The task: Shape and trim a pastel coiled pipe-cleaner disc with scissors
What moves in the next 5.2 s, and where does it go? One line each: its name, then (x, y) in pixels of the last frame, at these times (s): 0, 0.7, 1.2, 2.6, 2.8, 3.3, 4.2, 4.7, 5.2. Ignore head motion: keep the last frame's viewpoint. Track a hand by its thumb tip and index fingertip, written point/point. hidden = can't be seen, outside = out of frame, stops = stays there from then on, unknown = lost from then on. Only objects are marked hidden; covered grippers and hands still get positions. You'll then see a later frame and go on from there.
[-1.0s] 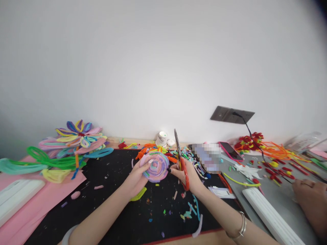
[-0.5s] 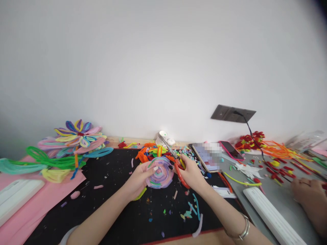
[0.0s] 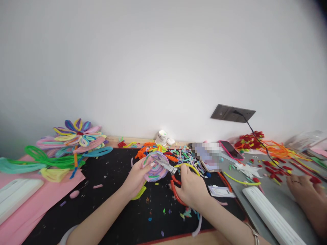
scissors with red and yellow handles: (173, 171) (171, 171) (167, 172) (177, 164) (174, 169) (173, 169) (177, 166) (176, 157) (177, 157)
left hand: (156, 163)/(157, 158) (156, 164)/(157, 157) (156, 164)/(156, 157) (155, 162)/(155, 159) (154, 162)/(155, 159) (155, 164)/(156, 160) (154, 162)/(155, 159) (157, 165)/(158, 160) (160, 167)/(160, 164)
right hand: (174, 181)/(180, 175) (166, 181)/(177, 172) (160, 181)/(174, 177) (173, 179)/(182, 169) (173, 181)/(180, 172) (173, 177)/(179, 171) (174, 170)/(181, 170) (169, 166)/(174, 163) (172, 166)/(175, 163)

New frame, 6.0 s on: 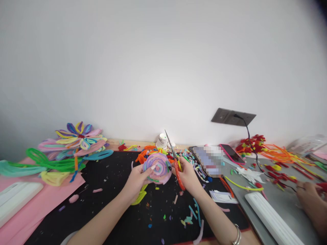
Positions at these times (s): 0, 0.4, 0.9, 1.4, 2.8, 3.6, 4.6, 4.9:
pastel coiled pipe-cleaner disc: (158, 168) (159, 163) (159, 166) (159, 164) (156, 163) (156, 162) (163, 167) (166, 173)
scissors with red and yellow handles: (176, 160) (177, 155) (180, 168) (179, 173) (168, 179) (165, 179) (177, 177) (190, 167)
left hand: (156, 166)/(157, 166) (148, 158)/(154, 160) (156, 169)/(149, 153) (155, 165)/(156, 158) (141, 156)/(156, 154) (142, 156)/(156, 153) (154, 166)/(157, 162) (157, 167)/(159, 165)
right hand: (171, 167)/(175, 167) (172, 163)/(175, 163) (174, 175)/(179, 172) (180, 182)/(183, 178) (168, 188)/(173, 183) (162, 188)/(170, 183) (175, 175)/(181, 190) (178, 175)/(189, 177)

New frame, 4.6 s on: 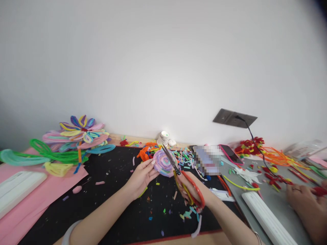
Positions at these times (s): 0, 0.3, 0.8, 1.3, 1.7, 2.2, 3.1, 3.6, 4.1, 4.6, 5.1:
pastel coiled pipe-cleaner disc: (165, 163) (168, 169) (168, 172) (168, 167) (171, 176) (172, 170) (162, 155) (161, 155) stops
scissors with red and yellow handles: (178, 174) (191, 165) (192, 162) (194, 161) (193, 161) (198, 160) (175, 173) (174, 174) (174, 174) (172, 176) (172, 176)
left hand: (155, 162)/(159, 159) (159, 163)/(160, 162) (164, 171)/(164, 166) (163, 169)/(162, 165) (159, 172)/(164, 178) (161, 168)/(164, 166) (160, 163)/(162, 163) (160, 165)/(162, 164) (160, 164)/(162, 164) (159, 164)/(159, 165) (159, 163)/(160, 165)
right hand: (177, 172)/(182, 186) (179, 172)/(190, 174) (179, 173)/(188, 173) (180, 169)/(189, 171) (181, 168)/(187, 170) (182, 168)/(190, 168) (176, 182)/(179, 176) (175, 182)/(179, 180) (173, 183)/(179, 177) (169, 185)/(177, 181) (168, 184)/(178, 182)

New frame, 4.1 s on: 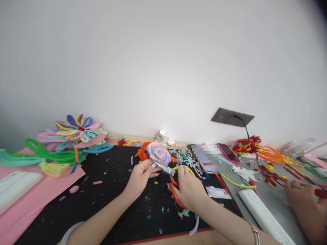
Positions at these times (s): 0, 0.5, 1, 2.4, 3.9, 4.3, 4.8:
pastel coiled pipe-cleaner disc: (159, 154) (158, 155) (158, 156) (163, 162) (164, 161) stops
scissors with red and yellow handles: (172, 173) (171, 175) (170, 175) (184, 156) (192, 159) (178, 175) (179, 177)
left hand: (158, 163)/(160, 163) (157, 163)/(158, 164) (157, 162)/(158, 164) (165, 169)/(165, 169) (163, 168)/(162, 169) stops
right hand: (171, 182)/(178, 176) (167, 184)/(176, 180) (167, 182)/(177, 181) (171, 166)/(179, 163) (184, 164)/(189, 167) (181, 184)/(184, 180) (182, 187)/(186, 180)

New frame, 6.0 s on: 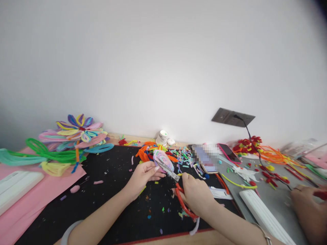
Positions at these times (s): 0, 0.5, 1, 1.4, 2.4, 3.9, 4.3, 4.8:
pastel coiled pipe-cleaner disc: (163, 161) (164, 161) (165, 160) (164, 171) (158, 164) (156, 165) stops
scissors with red and yellow handles: (177, 179) (178, 180) (185, 165) (186, 158) (182, 167) (179, 170) (175, 170) (176, 171)
left hand: (161, 166)/(161, 170) (161, 166)/(161, 169) (161, 166)/(161, 168) (156, 160)/(153, 161) (155, 159)/(157, 155) (157, 163)/(158, 159) stops
right hand: (176, 186)/(184, 184) (176, 187)/(184, 186) (180, 176)/(187, 173) (177, 163)/(181, 164) (179, 173)/(187, 175) (177, 179)/(184, 172) (174, 178)/(181, 174) (175, 178)/(182, 175)

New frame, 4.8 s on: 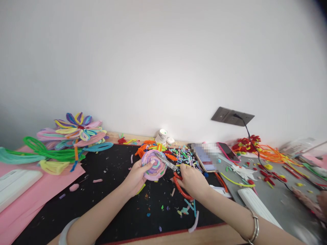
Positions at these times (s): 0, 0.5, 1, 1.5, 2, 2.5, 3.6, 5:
pastel coiled pipe-cleaner disc: (154, 165) (156, 163) (155, 158) (154, 156) (155, 155) (159, 156) (157, 155) (160, 156)
scissors with red and yellow handles: (175, 169) (181, 167) (172, 170) (167, 173) (167, 171) (173, 171) (168, 171) (181, 164)
left hand: (156, 162)/(157, 159) (151, 156)/(157, 154) (148, 153)/(157, 151) (149, 153)/(156, 148) (149, 155)/(155, 151) (157, 160)/(158, 157) stops
right hand: (174, 177)/(181, 174) (178, 172)/(186, 176) (171, 181)/(177, 177) (166, 182)/(172, 179) (166, 180)/(172, 177) (173, 180)/(177, 180) (165, 183)/(174, 177) (174, 171)/(180, 174)

